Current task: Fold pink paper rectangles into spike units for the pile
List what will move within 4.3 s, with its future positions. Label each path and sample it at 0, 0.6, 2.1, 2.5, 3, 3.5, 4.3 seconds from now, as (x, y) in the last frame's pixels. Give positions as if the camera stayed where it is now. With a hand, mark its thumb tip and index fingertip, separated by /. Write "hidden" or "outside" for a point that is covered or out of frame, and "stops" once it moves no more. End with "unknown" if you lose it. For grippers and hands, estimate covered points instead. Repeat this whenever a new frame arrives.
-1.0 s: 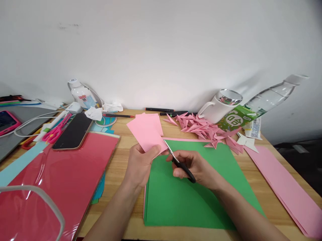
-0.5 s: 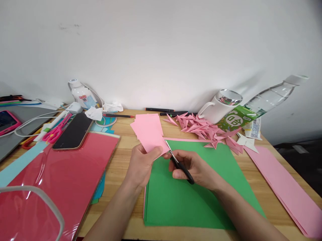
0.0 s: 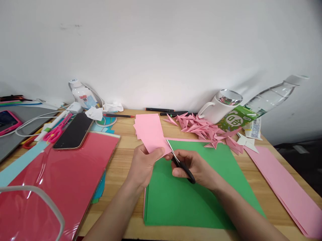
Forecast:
black-handled scissors: (180, 163) (180, 163) (180, 162) (181, 162) (181, 161) (181, 142) (190, 146)
pink paper square: (152, 139) (153, 139) (157, 142) (161, 143) (162, 143) (158, 142) (157, 142)
left hand: (167, 149)/(167, 150) (167, 150)/(166, 153) (171, 153)/(170, 157) (175, 156)/(174, 157) (174, 157)/(174, 158) (172, 152)/(170, 152) (176, 154)/(171, 152)
right hand: (171, 174)/(168, 163) (173, 175)/(168, 164) (173, 177)/(172, 167) (174, 174)/(174, 158) (174, 176)/(175, 161) (183, 147)/(183, 135) (175, 154)/(174, 154)

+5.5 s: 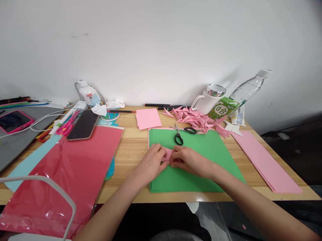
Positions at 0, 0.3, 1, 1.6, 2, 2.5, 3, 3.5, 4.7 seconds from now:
pink paper square: (167, 155) (172, 157) (167, 152) (168, 150) (166, 147) (162, 143) (162, 145) stops
left hand: (167, 162)/(167, 161) (169, 163)/(166, 160) (161, 154)/(163, 159) (163, 144)/(163, 144) (164, 140)/(159, 139) (156, 137)/(154, 137) (160, 141)/(159, 138) (155, 143)/(159, 143) (160, 144)/(163, 144)
right hand: (173, 164)/(172, 167) (181, 167)/(180, 172) (170, 151)/(169, 151) (172, 139)/(169, 139) (163, 147)/(161, 143) (169, 137)/(168, 125) (165, 144)/(163, 143) (177, 137)/(175, 137) (171, 141)/(164, 140)

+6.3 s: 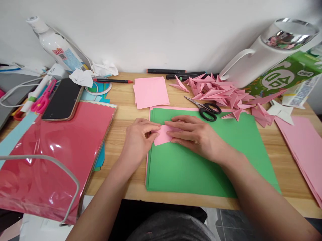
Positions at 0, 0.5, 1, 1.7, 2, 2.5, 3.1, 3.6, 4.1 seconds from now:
pink paper square: (164, 135) (164, 134) (164, 134) (164, 134) (166, 133) (173, 130) stops
left hand: (157, 133)/(163, 130) (157, 133)/(163, 130) (160, 136)/(165, 132) (158, 136)/(165, 133) (158, 137)/(166, 139) (170, 136)/(178, 132) (165, 142)/(178, 137) (160, 144)/(179, 140) (162, 144)/(179, 140)
right hand: (174, 139)/(167, 137) (173, 140)/(168, 138) (173, 140)/(169, 139) (174, 140)/(169, 139) (175, 137)/(170, 139) (185, 125)/(175, 125) (185, 124)/(176, 124) (183, 120)/(176, 122) (183, 118)/(176, 111)

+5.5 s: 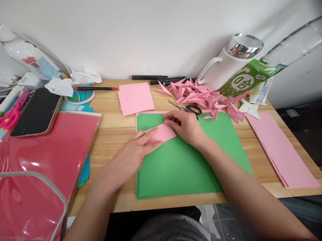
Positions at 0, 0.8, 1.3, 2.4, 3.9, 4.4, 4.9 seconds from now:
pink paper square: (160, 135) (161, 134) (158, 138) (154, 137) (144, 120) (152, 135) (152, 132)
left hand: (149, 150)/(167, 144) (151, 150)/(165, 143) (153, 147)/(168, 139) (140, 157)/(144, 145) (138, 125)/(138, 124) (153, 131)/(147, 119) (152, 133)/(150, 121)
right hand: (168, 121)/(164, 121) (168, 121)/(163, 124) (159, 127)/(159, 127) (170, 119)/(173, 118) (159, 143)/(162, 120) (167, 127)/(169, 111) (159, 159)/(158, 145)

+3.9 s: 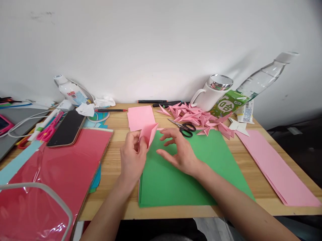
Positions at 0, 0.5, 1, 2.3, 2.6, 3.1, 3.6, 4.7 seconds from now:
pink paper square: (148, 135) (154, 147) (154, 145) (155, 152) stops
left hand: (143, 138)/(143, 138) (155, 143)/(150, 134) (154, 145)/(153, 135) (166, 188)/(165, 170) (168, 191)/(167, 172) (166, 194)/(167, 174) (169, 194)/(169, 174) (169, 193)/(167, 173)
right hand: (159, 153)/(161, 135) (165, 140)/(167, 128) (160, 168)/(159, 156) (163, 161)/(163, 156) (165, 155)/(156, 154) (167, 156)/(157, 153) (165, 155)/(157, 152) (160, 156)/(158, 153)

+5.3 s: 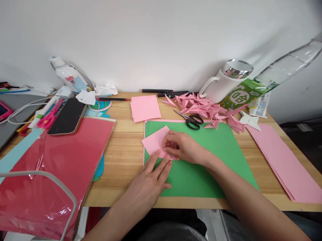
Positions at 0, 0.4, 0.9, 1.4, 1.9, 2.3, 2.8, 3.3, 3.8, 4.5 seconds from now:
pink paper square: (158, 143) (158, 144) (160, 144) (162, 144) (167, 141) (168, 140) (163, 139) stops
left hand: (171, 185)/(171, 164) (174, 186)/(169, 163) (162, 172)/(163, 168) (167, 173)/(167, 160) (161, 159)/(163, 151) (163, 159)/(164, 155) (166, 156)/(165, 156) (167, 157)/(165, 156) (162, 151)/(166, 151) (165, 152)/(167, 149)
right hand: (167, 149)/(166, 151) (167, 157)/(164, 156) (175, 160)/(172, 160) (180, 156)/(175, 156) (187, 158)/(177, 158) (176, 155)/(177, 157) (168, 144)/(172, 145) (174, 145)/(177, 148) (171, 143)/(173, 145) (171, 143)/(172, 145)

